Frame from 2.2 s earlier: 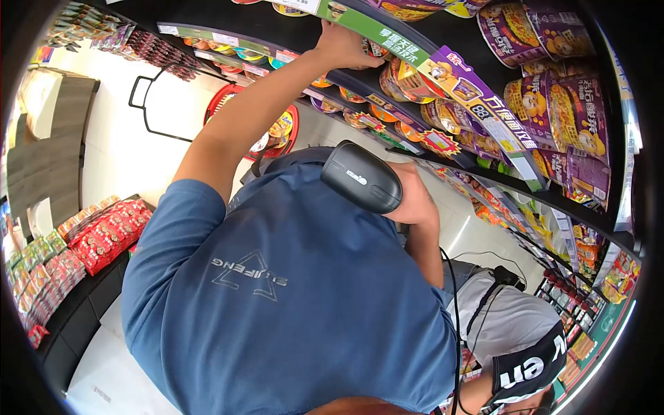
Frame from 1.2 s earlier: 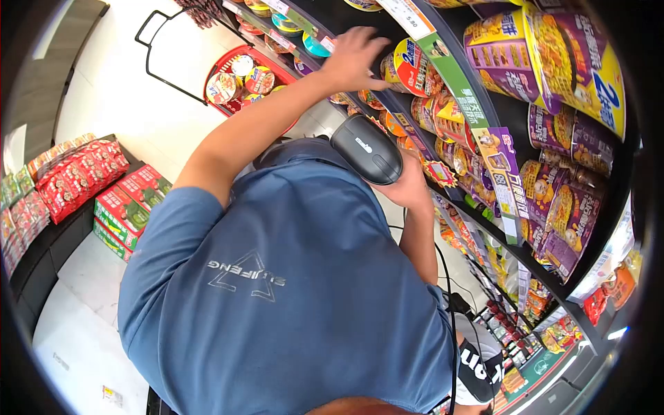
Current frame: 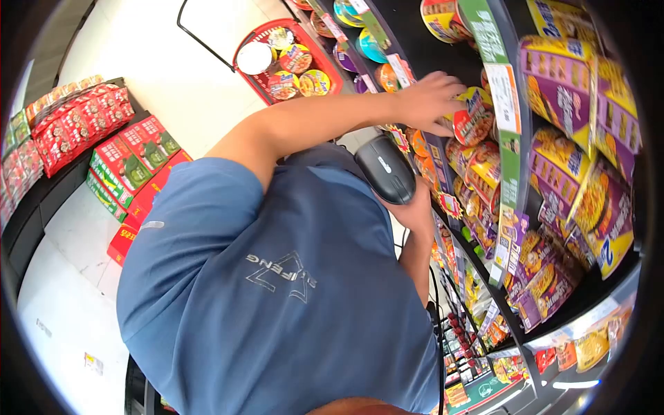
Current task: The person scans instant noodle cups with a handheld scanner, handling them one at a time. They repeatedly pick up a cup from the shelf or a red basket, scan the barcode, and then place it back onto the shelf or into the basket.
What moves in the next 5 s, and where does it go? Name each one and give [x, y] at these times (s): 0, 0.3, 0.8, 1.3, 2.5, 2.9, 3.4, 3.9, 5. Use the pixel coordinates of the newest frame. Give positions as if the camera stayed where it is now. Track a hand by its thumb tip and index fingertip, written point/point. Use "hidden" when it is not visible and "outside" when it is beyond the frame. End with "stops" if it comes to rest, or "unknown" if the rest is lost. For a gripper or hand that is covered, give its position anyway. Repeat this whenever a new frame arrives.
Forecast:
black handheld barcode scanner: [386, 169] [366, 161] [335, 146] [336, 150] [377, 126] [402, 148] [439, 167] [436, 177] [415, 171]
red and yellow noodle cup: [255, 58] [255, 58] [254, 55] [257, 51] [324, 36] [347, 67] [366, 147] [434, 89] hidden
left hand: [444, 132]/[463, 104] [287, 95]/[279, 78] [268, 73]/[246, 57] [273, 59]/[247, 40] [298, 52]/outside [325, 90]/[304, 14] [350, 136]/[364, 108] [442, 84]/[435, 81] [454, 85]/[434, 71]
right hand: [376, 195]/[385, 170] [360, 184]/[368, 163] [333, 163]/[339, 147] [334, 166]/[339, 148] [354, 152]/[369, 128] [374, 168]/[395, 139] [423, 186]/[428, 159] [421, 193]/[428, 176] [406, 189]/[412, 170]

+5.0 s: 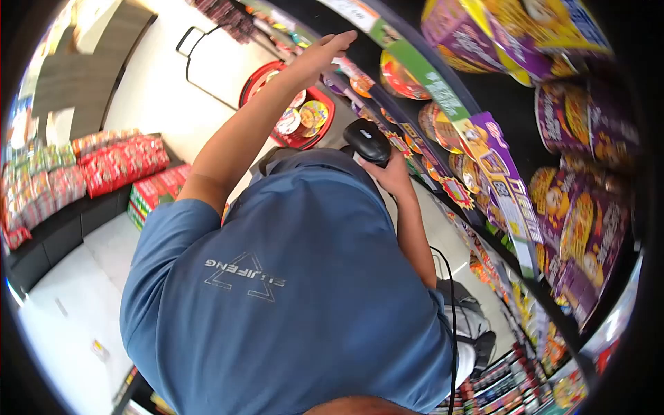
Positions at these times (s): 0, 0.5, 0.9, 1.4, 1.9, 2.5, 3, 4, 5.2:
black handheld barcode scanner: [367, 142] [362, 160] [336, 158] [300, 160] [318, 170] [322, 172] [281, 112] [270, 95] [256, 124]
red and yellow noodle cup: hidden [263, 98] [263, 98] [263, 98] [264, 99] [259, 98] [229, 79] [208, 62] [217, 75]
left hand: [347, 38]/[346, 42] [244, 143]/[245, 152] [246, 109]/[242, 112] [257, 106]/[253, 97] [263, 106]/[259, 83] [263, 104]/[255, 81] [211, 75]/[212, 67] [171, 95]/[187, 24] [164, 58]/[225, 33]
right hand: [360, 162]/[367, 144] [356, 172]/[363, 167] [328, 167]/[335, 170] [289, 168]/[300, 171] [309, 177]/[319, 179] [314, 179]/[322, 182] [272, 124]/[284, 120] [251, 123]/[269, 97] [248, 153]/[257, 126]

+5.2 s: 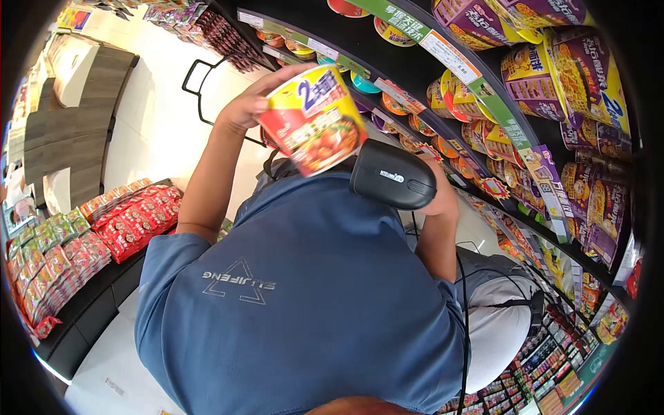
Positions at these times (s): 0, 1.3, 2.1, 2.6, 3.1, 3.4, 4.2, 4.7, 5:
black handheld barcode scanner: [392, 175] [411, 184] [394, 188] [379, 191] [373, 194] [391, 196] [383, 192] [350, 147] [337, 122]
red and yellow noodle cup: [312, 120] [419, 64] [408, 60] stops
red and yellow noodle cup: [312, 118] [312, 118] [312, 118] [312, 118] [312, 118] [312, 116] [307, 121] [271, 118] [259, 107]
left hand: [266, 102]/[317, 71] [422, 80]/[422, 44] [260, 177]/[257, 182] [292, 121]/[287, 123] [317, 127]/[304, 125] [323, 115]/[297, 117] [319, 114]/[291, 117] [262, 132]/[250, 106] [243, 137]/[245, 94]
right hand: [394, 206]/[391, 177] [408, 210]/[410, 188] [391, 196]/[398, 193] [374, 202]/[386, 203] [367, 202]/[378, 201] [385, 204]/[395, 204] [378, 200]/[387, 199] [347, 160]/[353, 155] [331, 143]/[333, 133]

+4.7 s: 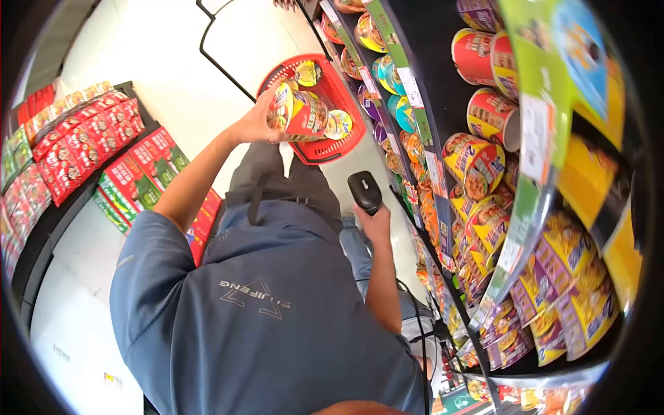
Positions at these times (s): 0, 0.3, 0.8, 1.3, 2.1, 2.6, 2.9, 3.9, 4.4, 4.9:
black handheld barcode scanner: [364, 192] [389, 216] [421, 264] [427, 259] [441, 259] [432, 265] [426, 267] [376, 217] [358, 221] [343, 216]
red and yellow noodle cup: [297, 112] [318, 147] [356, 205] [374, 236] [403, 224] [479, 167] [488, 181] stops
left hand: [284, 135]/[281, 86] [279, 178]/[326, 153] [308, 226]/[346, 265] [341, 257]/[391, 240] [407, 232]/[408, 206] [490, 172]/[474, 145] [512, 179]/[496, 153] [272, 112]/[263, 117] [250, 139]/[244, 142] [296, 115]/[287, 111]
right hand: [356, 205]/[362, 200] [374, 236]/[378, 219] [401, 282]/[413, 261] [406, 277]/[422, 250] [428, 272]/[427, 255] [420, 275]/[422, 255] [412, 277]/[416, 259] [366, 224]/[367, 221] [349, 229]/[354, 232] [337, 223]/[344, 224]

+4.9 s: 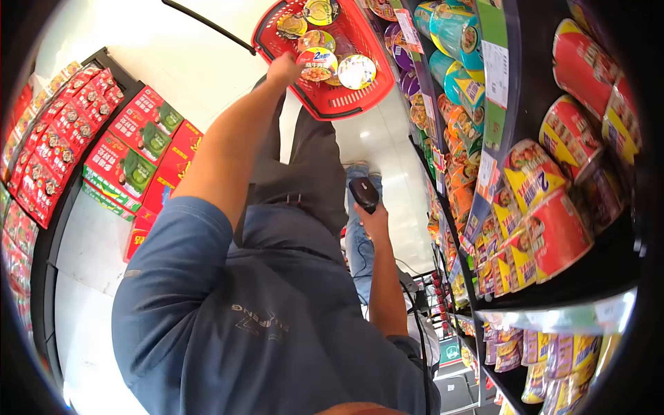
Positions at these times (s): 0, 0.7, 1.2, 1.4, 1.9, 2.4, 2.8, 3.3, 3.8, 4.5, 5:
black handheld barcode scanner: [363, 194] [371, 187] [381, 189] [391, 191] [448, 261] [444, 278] [438, 275] [448, 273] [433, 232] [397, 197] [411, 172]
red and yellow noodle cup: [316, 64] [319, 62] [315, 61] [310, 66] [406, 183] [507, 209] [572, 144] [562, 137] [554, 148] [556, 131] [556, 131]
left hand: [305, 65]/[293, 59] [322, 71]/[341, 54] [309, 78]/[316, 26] [300, 90]/[305, 10] [352, 234]/[449, 154] [465, 264]/[605, 217] [561, 198]/[615, 145] [547, 184]/[590, 147] [556, 192]/[598, 144] [223, 152]/[216, 155] [258, 111]/[249, 98]
right hand: [356, 204]/[364, 203] [363, 196]/[369, 201] [372, 201]/[378, 201] [380, 206]/[388, 200] [414, 281]/[421, 263] [420, 291]/[417, 278] [412, 286]/[408, 278] [426, 282]/[426, 274] [417, 240]/[414, 238] [388, 202]/[391, 205] [398, 182]/[402, 184]

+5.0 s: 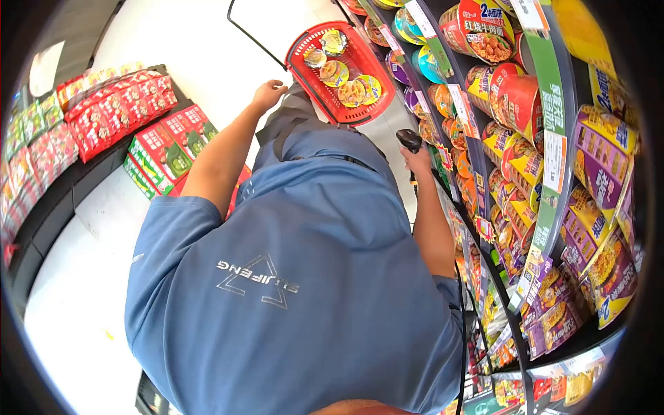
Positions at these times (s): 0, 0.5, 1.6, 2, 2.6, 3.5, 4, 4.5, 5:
black handheld barcode scanner: [409, 140] [377, 143] [398, 150] [400, 153] [396, 148] [386, 121] [402, 88] [421, 86] [420, 86]
yellow-green noodle cup: [366, 89] [366, 89] [365, 88] [367, 92] [362, 95] [321, 57] [328, 64] [336, 74] [326, 73]
left hand: [286, 88]/[280, 85] [302, 62]/[297, 60] [366, 91]/[371, 80] [366, 87]/[369, 74] [364, 96]/[372, 82] [307, 69]/[298, 22] [291, 72]/[304, 10] [298, 27]/[330, 31] [291, 34]/[325, 43]
right hand: [398, 149]/[404, 154] [367, 150]/[376, 155] [392, 157]/[399, 161] [393, 157]/[401, 163] [390, 153]/[397, 159] [376, 133]/[387, 130] [378, 103]/[386, 94] [401, 101]/[410, 83] [399, 110]/[410, 84]

